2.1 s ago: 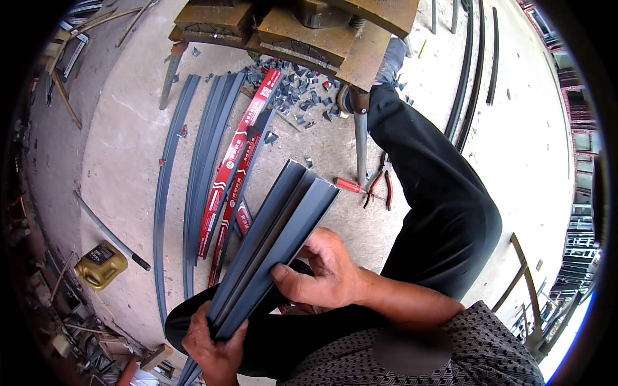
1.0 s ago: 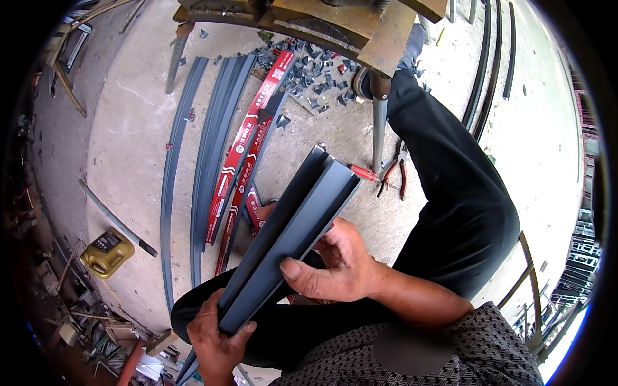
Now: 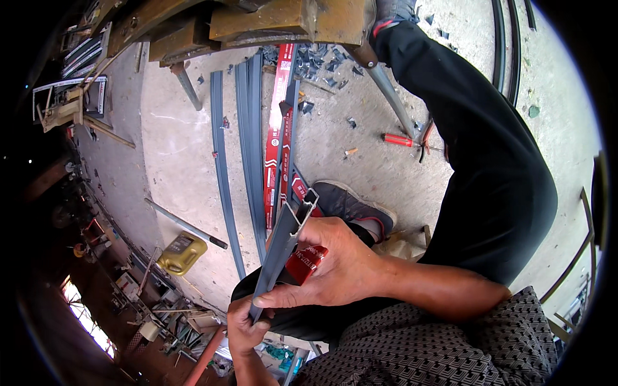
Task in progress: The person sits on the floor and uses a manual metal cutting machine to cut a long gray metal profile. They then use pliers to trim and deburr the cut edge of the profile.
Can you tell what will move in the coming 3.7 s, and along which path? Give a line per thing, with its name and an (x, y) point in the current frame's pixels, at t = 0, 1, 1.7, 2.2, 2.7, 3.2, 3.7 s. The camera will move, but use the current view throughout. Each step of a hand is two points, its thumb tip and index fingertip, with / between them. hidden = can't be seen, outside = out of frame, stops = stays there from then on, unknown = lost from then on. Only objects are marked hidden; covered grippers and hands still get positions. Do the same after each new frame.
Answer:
gray metal profile with red film: (281, 249) (286, 243) (301, 225) (304, 219) (307, 217) (308, 215) (311, 214)
left hand: (270, 321)/(269, 298) (274, 309)/(285, 297) (282, 296)/(296, 294) (281, 293)/(298, 292) stops
right hand: (267, 307)/(271, 260) (265, 273)/(270, 234) (271, 246)/(282, 223) (273, 238)/(283, 216) (278, 241)/(281, 211) stops

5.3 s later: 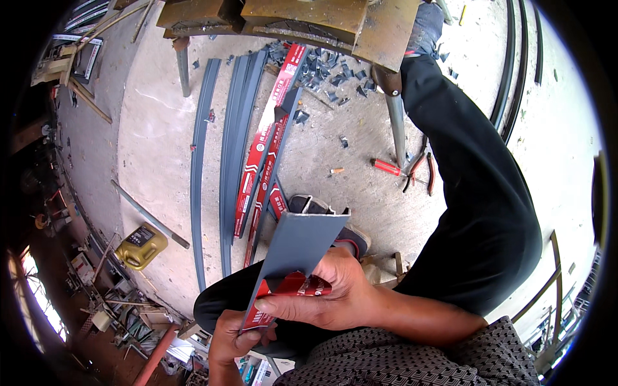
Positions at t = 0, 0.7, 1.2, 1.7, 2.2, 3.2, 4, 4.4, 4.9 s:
gray metal profile with red film: (288, 268) (270, 282) (273, 275) (278, 270) (283, 264) (306, 254) (301, 252) (292, 265) (284, 273)
left hand: (260, 334)/(271, 325) (263, 335)/(267, 326) (262, 334)/(268, 324) (263, 333)/(269, 323) (261, 331)/(270, 321) (270, 326)/(270, 316) (272, 321)/(270, 312) (269, 329)/(269, 318) (269, 330)/(269, 323)
right hand: (267, 309)/(261, 278) (266, 319)/(262, 296) (266, 313)/(262, 292) (265, 308)/(264, 289) (268, 301)/(264, 279) (272, 289)/(271, 268) (274, 289)/(269, 263) (268, 300)/(263, 280) (272, 307)/(263, 285)

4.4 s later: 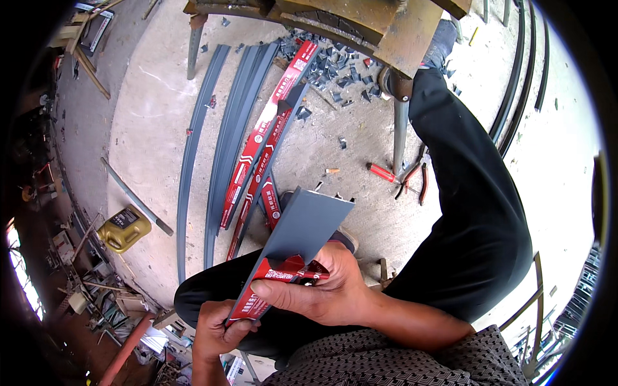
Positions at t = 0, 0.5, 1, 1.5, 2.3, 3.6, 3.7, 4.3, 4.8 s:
gray metal profile with red film: (285, 259) (276, 267) (275, 262) (279, 255) (274, 260) (268, 321) (268, 322) (256, 322) (269, 346)
red-handled pliers: (417, 174) (417, 174) (417, 174) (417, 174) (417, 174) (417, 174) (417, 174) (417, 174) (421, 160)
left hand: (255, 324)/(254, 313) (255, 326)/(254, 318) (256, 322)/(254, 317) (256, 322)/(256, 313) (257, 323)/(253, 316) (269, 344)/(265, 332) (267, 346)/(264, 334) (260, 346)/(252, 323) (257, 346)/(257, 336)
right hand: (262, 292)/(258, 270) (266, 299)/(259, 275) (264, 300)/(263, 279) (266, 290)/(262, 267) (260, 299)/(255, 279) (278, 352)/(270, 337) (283, 347)/(278, 332) (378, 179)/(386, 179) (403, 168)/(413, 169)

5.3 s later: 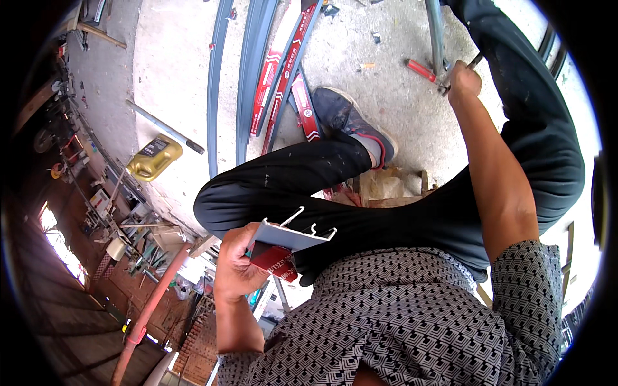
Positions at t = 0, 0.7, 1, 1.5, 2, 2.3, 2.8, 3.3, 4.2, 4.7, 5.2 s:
gray metal profile with red film: (283, 243) (289, 224) (289, 225) (290, 229) (294, 233) (296, 233) (299, 232) (301, 234) (308, 238) stops
red-handled pliers: (464, 70) (438, 84) (490, 91) (469, 117) (424, 184) (418, 184) (412, 195) (413, 197) (404, 200) (408, 197) (408, 194)
left hand: (281, 259)/(278, 232) (303, 249)/(300, 221) (305, 252)/(299, 220) (307, 248)/(298, 226) (312, 246)/(294, 224) (314, 244)/(292, 218) (312, 241)/(293, 218) (317, 241)/(295, 221) (320, 242)/(300, 223) (325, 239)/(299, 222) (321, 243)/(300, 218)
right hand: (460, 62)/(459, 72) (420, 106)/(422, 112) (452, 121)/(454, 109) (480, 185)/(439, 156) (481, 181)/(439, 166) (476, 175)/(445, 150) (462, 192)/(441, 147) (470, 184)/(455, 114) (463, 191)/(412, 94) (461, 195)/(423, 90) (458, 192)/(433, 97)

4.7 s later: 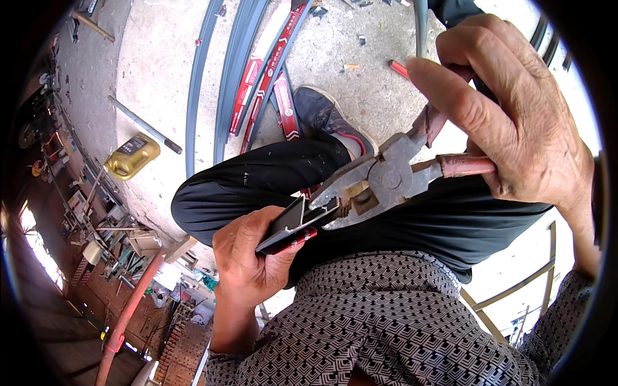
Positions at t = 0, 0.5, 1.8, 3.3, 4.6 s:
right hand: (452, 176)/(414, 70) (449, 174)/(423, 77) (454, 148)/(429, 65) (471, 100)/(448, 41) (470, 84)/(452, 44)

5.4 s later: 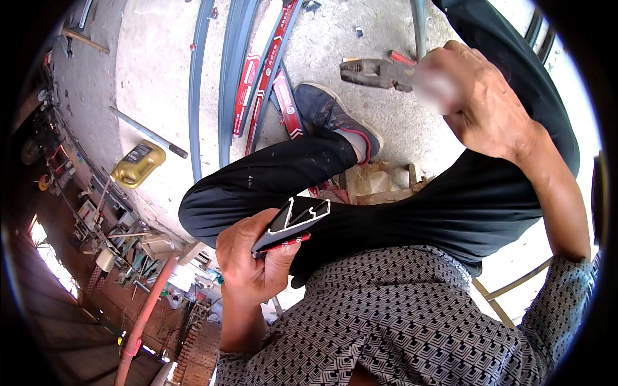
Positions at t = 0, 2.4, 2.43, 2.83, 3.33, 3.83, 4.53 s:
gray metal profile with red film: (286, 230) (235, 125) (234, 120) (261, 75) (272, 58) (273, 52) (274, 47)
red-handled pliers: (396, 76) (415, 90) stops
left hand: (302, 234)/(279, 212) (246, 194)/(256, 203) (246, 186)/(256, 198) (260, 139)/(269, 159) (258, 184)/(269, 194) (255, 190)/(266, 202) (255, 191)/(262, 202)
right hand: (453, 94)/(442, 69) (210, 32)/(225, 33) (203, 32)/(224, 25) outside outside outside outside

